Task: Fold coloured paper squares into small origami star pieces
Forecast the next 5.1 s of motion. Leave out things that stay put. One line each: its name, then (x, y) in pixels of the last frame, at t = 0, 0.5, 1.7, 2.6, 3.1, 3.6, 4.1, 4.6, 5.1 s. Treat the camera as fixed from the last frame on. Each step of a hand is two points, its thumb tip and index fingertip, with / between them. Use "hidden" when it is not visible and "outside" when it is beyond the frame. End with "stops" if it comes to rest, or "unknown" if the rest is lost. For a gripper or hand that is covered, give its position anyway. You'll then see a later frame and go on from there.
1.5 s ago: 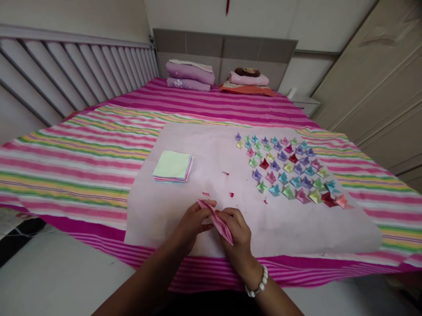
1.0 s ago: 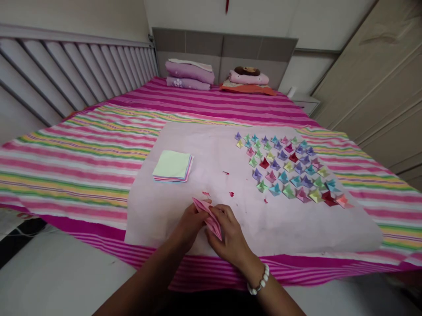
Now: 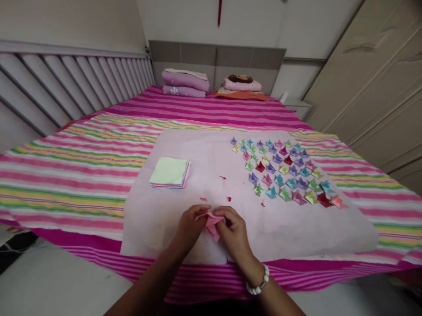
pink origami paper: (212, 222) (220, 209) (214, 208) (212, 218) (213, 217) (216, 213) (218, 218) stops
left hand: (209, 218)/(210, 207) (218, 221)/(215, 207) (210, 218)/(207, 206) (211, 218)/(214, 220) (209, 226)/(219, 219) (213, 221)/(214, 210) (214, 218)/(215, 217) (218, 220)/(218, 222) (212, 208)/(215, 210)
right hand: (220, 218)/(214, 214) (224, 208)/(223, 210) (212, 222)/(214, 226) (214, 219)/(219, 225) (220, 217)/(220, 220) (218, 216)/(224, 213) (218, 218)/(219, 212) (220, 219)/(223, 214) (229, 209)/(228, 215)

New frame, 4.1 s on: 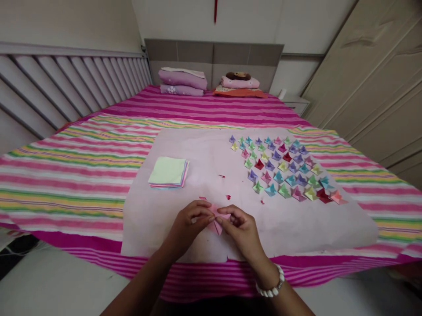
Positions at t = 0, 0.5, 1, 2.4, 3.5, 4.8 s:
pink origami paper: (218, 218) (218, 217) (219, 215) (221, 220) (217, 207) (217, 210)
left hand: (213, 218)/(215, 216) (217, 220)/(217, 222) (211, 207)/(214, 209) (214, 215)/(218, 215) (218, 210)/(223, 205) (215, 208)/(219, 201)
right hand: (217, 218)/(218, 211) (219, 218)/(222, 213) (228, 208)/(227, 214) (226, 211)/(224, 219) (223, 209)/(218, 210) (223, 211)/(215, 205)

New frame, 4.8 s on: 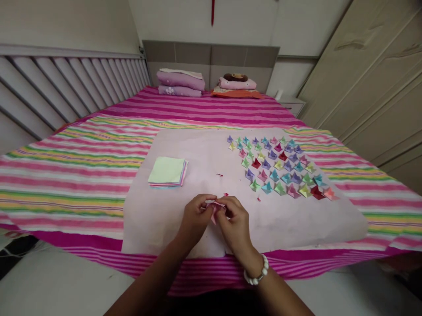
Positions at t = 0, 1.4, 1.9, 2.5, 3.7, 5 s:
pink origami paper: (215, 206) (214, 207) (216, 203) (216, 207) (218, 209) (226, 211)
left hand: (213, 205)/(217, 199) (213, 198)/(211, 200) (213, 207)/(208, 201) (214, 208)/(213, 204) (216, 212)/(217, 206) (228, 213)/(226, 215)
right hand: (220, 207)/(213, 202) (210, 215)/(217, 220) (214, 212)/(217, 202) (219, 209)/(216, 203) (218, 212)/(220, 205) (232, 215)/(237, 219)

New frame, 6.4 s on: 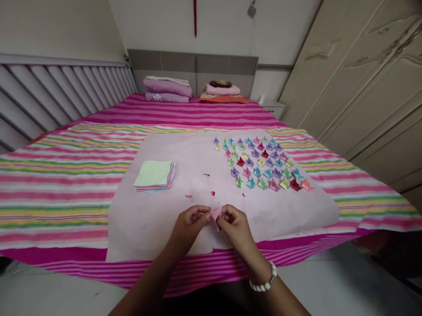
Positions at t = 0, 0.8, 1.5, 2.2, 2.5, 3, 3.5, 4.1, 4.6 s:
pink origami paper: (216, 216) (212, 215) (210, 209) (209, 214) (209, 215) (210, 210) (207, 212) (206, 216) (208, 215)
left hand: (211, 215)/(210, 211) (209, 215)/(210, 210) (208, 217)/(212, 213) (208, 211)/(202, 197) (209, 208)/(204, 217) (205, 208)/(204, 203) (205, 212)/(201, 212) (208, 218)/(204, 218) (207, 217)/(206, 215)
right hand: (216, 216)/(216, 218) (213, 215)/(212, 210) (215, 206)/(212, 210) (204, 217)/(208, 226) (203, 218)/(206, 226) (206, 214)/(206, 225) (210, 214)/(211, 208) (208, 216)/(211, 214) (210, 215)/(209, 214)

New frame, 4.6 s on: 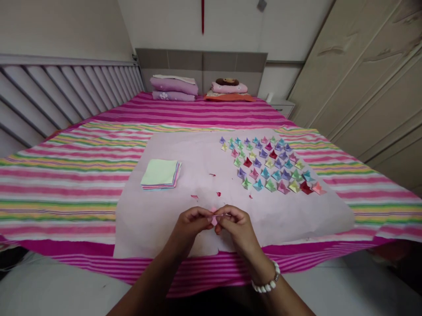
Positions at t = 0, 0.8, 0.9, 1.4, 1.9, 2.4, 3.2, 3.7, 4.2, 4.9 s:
pink origami paper: (214, 217) (213, 214) (212, 215) (212, 215) (210, 216) (210, 220) (212, 223) (214, 209) (212, 197) (208, 195)
left hand: (214, 218)/(212, 217) (215, 218)/(214, 212) (214, 219)/(215, 211) (211, 218)/(218, 212) (209, 217)/(212, 220) (209, 221)/(203, 225) (212, 219)/(211, 232) (213, 206)/(210, 218) (212, 190)/(208, 204) (206, 191)/(205, 198)
right hand: (216, 216)/(216, 216) (213, 218)/(214, 210) (213, 218)/(214, 210) (213, 217)/(214, 210) (212, 215)/(209, 217) (210, 220)/(209, 224) (212, 219)/(216, 226) (215, 202)/(216, 211) (217, 193)/(216, 196) (210, 193)/(209, 192)

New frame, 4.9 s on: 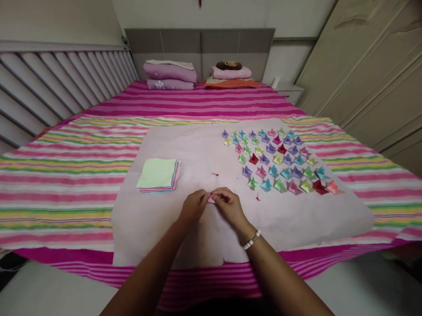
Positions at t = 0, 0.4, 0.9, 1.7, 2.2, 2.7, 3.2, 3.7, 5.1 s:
pink origami paper: (211, 198) (212, 196) (211, 198) (211, 198) (212, 198) (213, 198) (214, 197) (211, 196) (229, 148)
left hand: (208, 193)/(207, 201) (210, 196)/(212, 194) (208, 196)/(209, 196) (208, 199)/(210, 198) (206, 198)/(207, 198) (205, 199)/(213, 197) (211, 198)/(214, 196) (207, 197)/(213, 198) (205, 214)/(214, 211)
right hand: (213, 196)/(212, 194) (213, 194)/(212, 196) (214, 196)/(212, 198) (215, 198)/(211, 198) (218, 198)/(216, 199) (221, 198)/(218, 200) (220, 198)/(216, 198) (218, 204)/(210, 202) (226, 157)/(223, 153)

